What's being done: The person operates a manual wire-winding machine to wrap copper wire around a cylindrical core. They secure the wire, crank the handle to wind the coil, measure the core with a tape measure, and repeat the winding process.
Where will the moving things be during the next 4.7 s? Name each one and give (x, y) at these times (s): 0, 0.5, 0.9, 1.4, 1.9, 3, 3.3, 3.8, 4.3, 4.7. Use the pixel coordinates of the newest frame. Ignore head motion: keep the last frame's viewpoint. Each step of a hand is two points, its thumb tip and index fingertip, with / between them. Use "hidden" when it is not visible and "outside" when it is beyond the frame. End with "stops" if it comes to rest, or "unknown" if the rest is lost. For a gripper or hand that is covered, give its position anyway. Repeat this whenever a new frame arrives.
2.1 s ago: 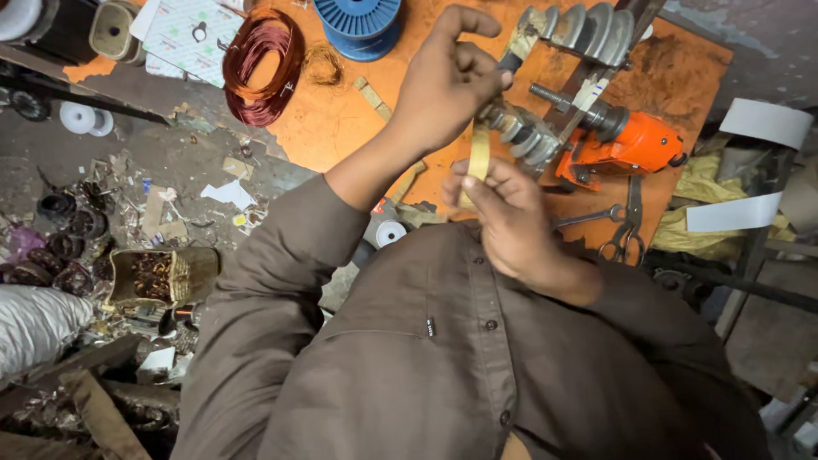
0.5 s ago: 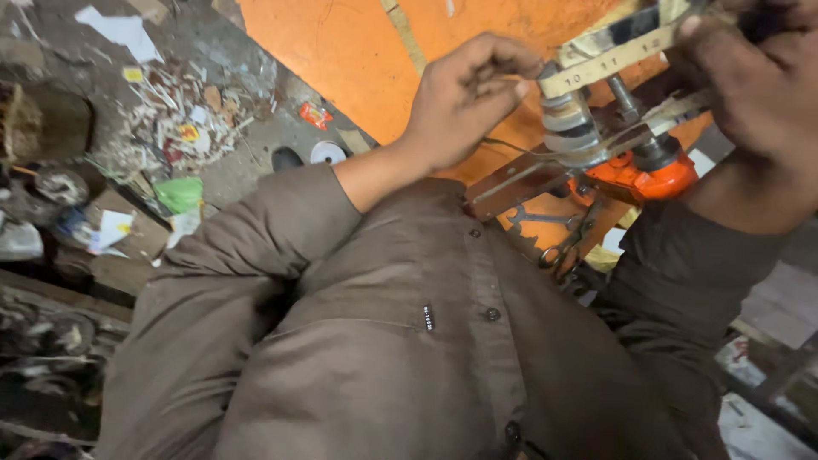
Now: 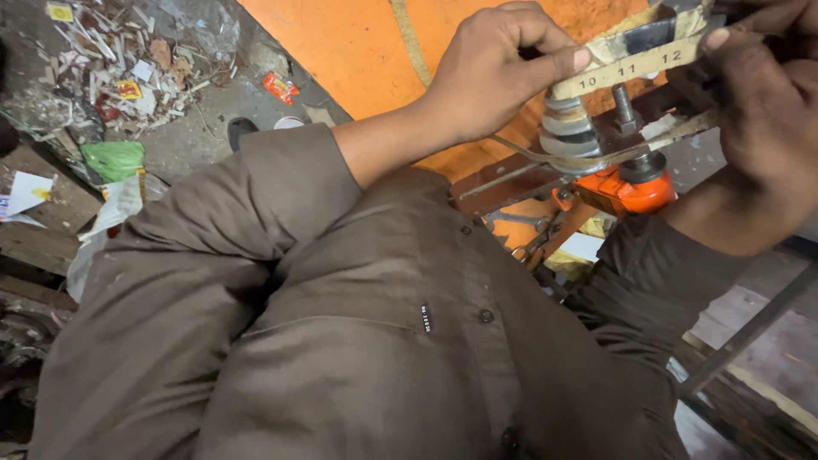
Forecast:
yellow tape measure: (626, 70) (611, 79) (608, 65) (605, 65) (606, 64) (607, 70) (610, 73) (615, 68) (616, 69) (650, 73)
left hand: (583, 59)/(571, 61) (574, 71)/(566, 76) (566, 70)/(553, 76) (563, 71)/(553, 76) (562, 71)/(555, 74) (566, 72)/(555, 75) (566, 77)/(558, 80) (570, 72)/(563, 77) (572, 70)/(566, 74) (582, 107)/(578, 90)
right hand: (730, 56)/(741, 55) (721, 40)/(726, 49) (705, 28)/(717, 40) (700, 29)/(711, 41) (702, 28)/(713, 36) (703, 24)/(712, 39) (706, 36)/(722, 40) (719, 37)/(730, 46) (722, 33)/(733, 48) (733, 32)/(751, 36)

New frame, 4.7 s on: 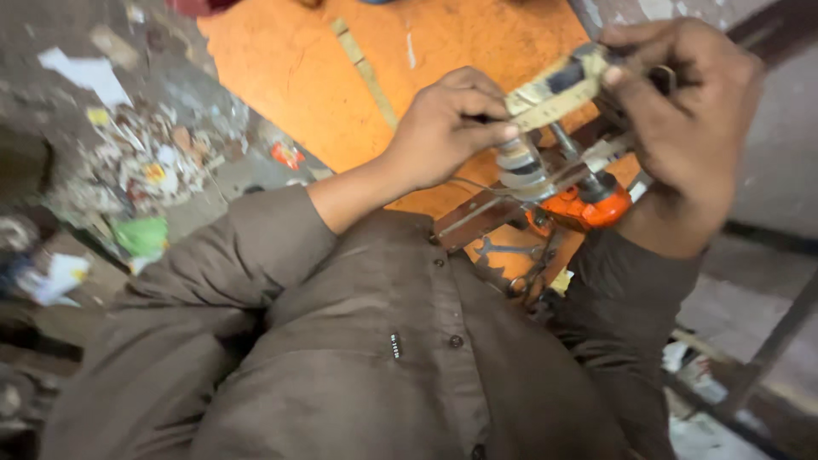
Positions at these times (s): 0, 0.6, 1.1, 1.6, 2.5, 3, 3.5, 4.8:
yellow tape measure: (557, 105) (509, 138) (519, 151) (408, 39) (427, 84) stops
winder arm with stepped metal coil formers: (562, 138) (569, 106) (559, 121) (552, 123) (546, 110) (555, 122) (559, 120) (570, 125)
steel wrench: (505, 249) (505, 249) (505, 249) (505, 249) (521, 281) (531, 264) (559, 252) (643, 181)
left hand: (515, 134)/(510, 119) (519, 122)/(520, 109) (520, 138)/(522, 126) outside (542, 144)/(541, 181) (564, 154)/(559, 181) (557, 154)/(550, 181) (553, 159)/(552, 170)
right hand: (627, 60)/(643, 62) (593, 187)/(574, 180) (582, 191)/(555, 173) (529, 246)/(522, 247) (526, 285)/(545, 267) (564, 281)/(567, 277) (600, 246)/(593, 245) (690, 190)/(675, 187)

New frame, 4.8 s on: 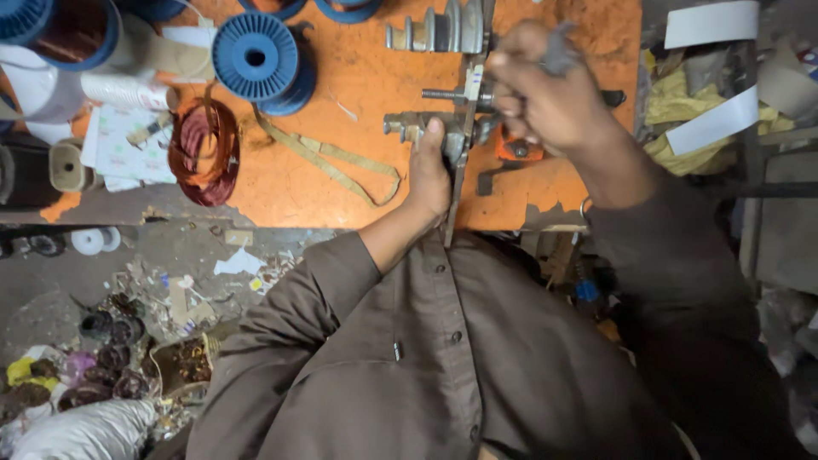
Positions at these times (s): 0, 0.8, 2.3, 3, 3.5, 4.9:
winder arm with stepped metal coil formers: (455, 83) (457, 86) (377, 170) stops
steel wrench: (537, 70) (489, 203) (560, 163) stops
left hand: (432, 123)/(463, 125) (436, 126)/(470, 130) (344, 179)/(342, 159) (398, 216)/(399, 206) (347, 252)/(409, 309) (367, 256)/(400, 299)
right hand: (503, 65)/(503, 70) (469, 193)/(474, 186) (506, 195)/(504, 183) (526, 224)/(528, 223) (524, 259)/(527, 254) (420, 330)/(425, 311)

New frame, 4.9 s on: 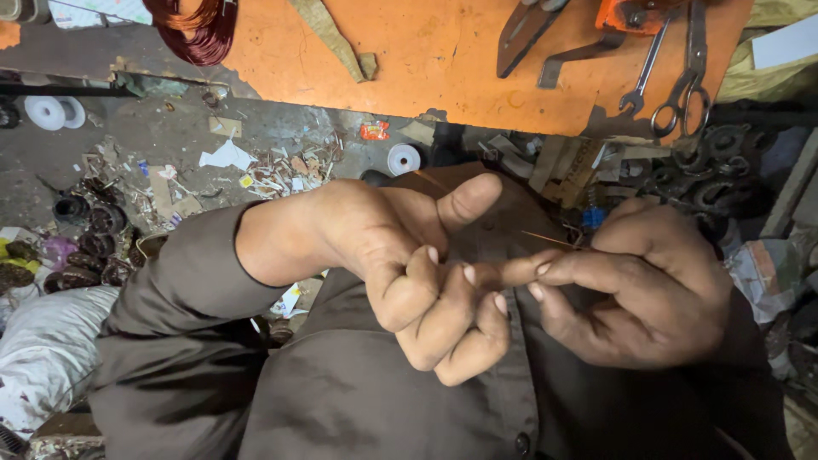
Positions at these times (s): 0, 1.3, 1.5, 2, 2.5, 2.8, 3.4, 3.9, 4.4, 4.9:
thin copper wire strand: (547, 239) (484, 201) (538, 233) (557, 245) (487, 198) (502, 205) hidden hidden hidden (547, 261)
left hand: (485, 176)/(527, 243) (509, 257)/(514, 252) (509, 248)/(511, 251) (513, 246)/(489, 261) (499, 243)/(516, 268) (508, 254)/(507, 252) (518, 244)/(492, 262) (527, 251)/(502, 263) (523, 257)/(506, 260) (528, 259)/(499, 267)
right hand: (532, 279)/(550, 259) (523, 255)/(547, 238) (538, 277)/(567, 257) (550, 289)/(575, 269) (531, 271)/(547, 244) (537, 264)/(565, 249) (556, 305)/(585, 275) (548, 300)/(552, 303) (550, 308)/(547, 303) (549, 300)/(574, 276)

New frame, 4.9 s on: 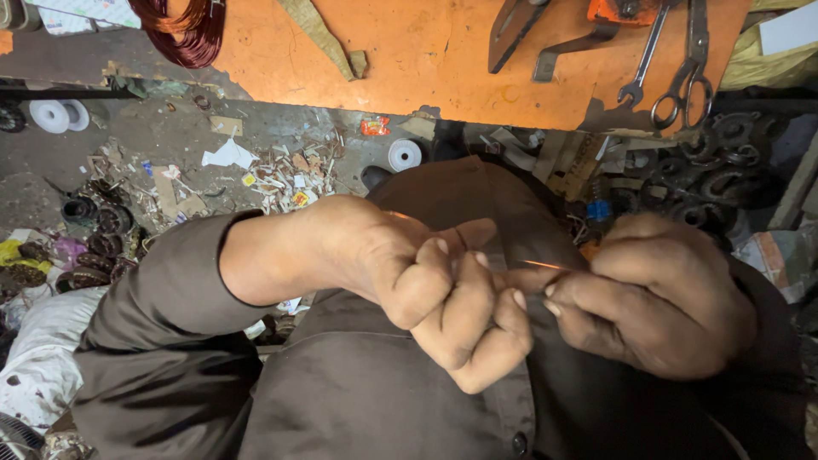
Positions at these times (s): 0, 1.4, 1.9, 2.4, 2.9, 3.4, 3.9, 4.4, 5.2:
winder arm with stepped metal coil formers: (514, 28) (514, 28) (514, 28) (514, 28) (514, 28) (514, 28) (514, 28) (514, 28) outside
thin copper wire strand: (542, 264) (532, 242) (555, 194) (511, 202) (515, 194) (550, 180) hidden hidden hidden
left hand: (520, 263)/(489, 274) (505, 250)/(496, 264) (508, 241)/(487, 269) (480, 213)/(488, 268) (478, 200)/(511, 263) (479, 214)/(525, 250) (396, 120)/(399, 115) (394, 112)/(394, 53) outside
right hand: (543, 304)/(569, 281) (539, 282)/(562, 259) (548, 302)/(563, 237) (581, 304)/(551, 265) (544, 302)/(545, 267) (575, 233)/(556, 228) (564, 145)/(567, 135) (552, 117)/(555, 114) (518, 80)/(510, 36)

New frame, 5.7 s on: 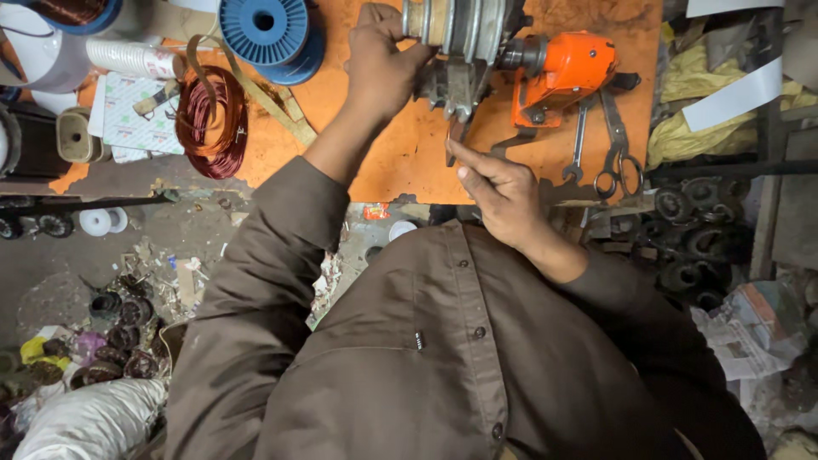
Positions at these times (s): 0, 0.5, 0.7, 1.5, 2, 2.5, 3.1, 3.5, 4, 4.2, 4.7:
winder arm with stepped metal coil formers: (460, 54) (477, 47) (477, 47) (477, 47) (474, 35) (469, 36) (448, 32) (471, 11) (469, 27) (461, 32) (462, 13)
orange crank handle with black grip: (624, 80) (624, 80) (624, 80) (624, 80) (620, 69) (593, 64) (591, 107) (651, 16) (597, 68) (576, 95) (646, 40)
thin copper wire strand: (450, 133) (448, 124) (449, 124) (429, 143) (421, 138) (409, 141) (411, 146) stops
left hand: (437, 44)/(419, 39) (437, 73)/(426, 69) (433, 51)/(422, 51) (419, 61)/(419, 55) (429, 157)/(443, 163) (420, 161)/(429, 168) (422, 163)/(430, 170) stops
right hand: (460, 170)/(453, 142) (457, 168)/(449, 141) (456, 170)/(449, 141) (452, 196)/(444, 184) (597, 101)/(614, 77) (566, 106)/(587, 77) (608, 147)/(626, 129) (692, 4)/outside (577, 73)/(593, 63) (570, 124)/(587, 105) (687, 31)/(713, 22)

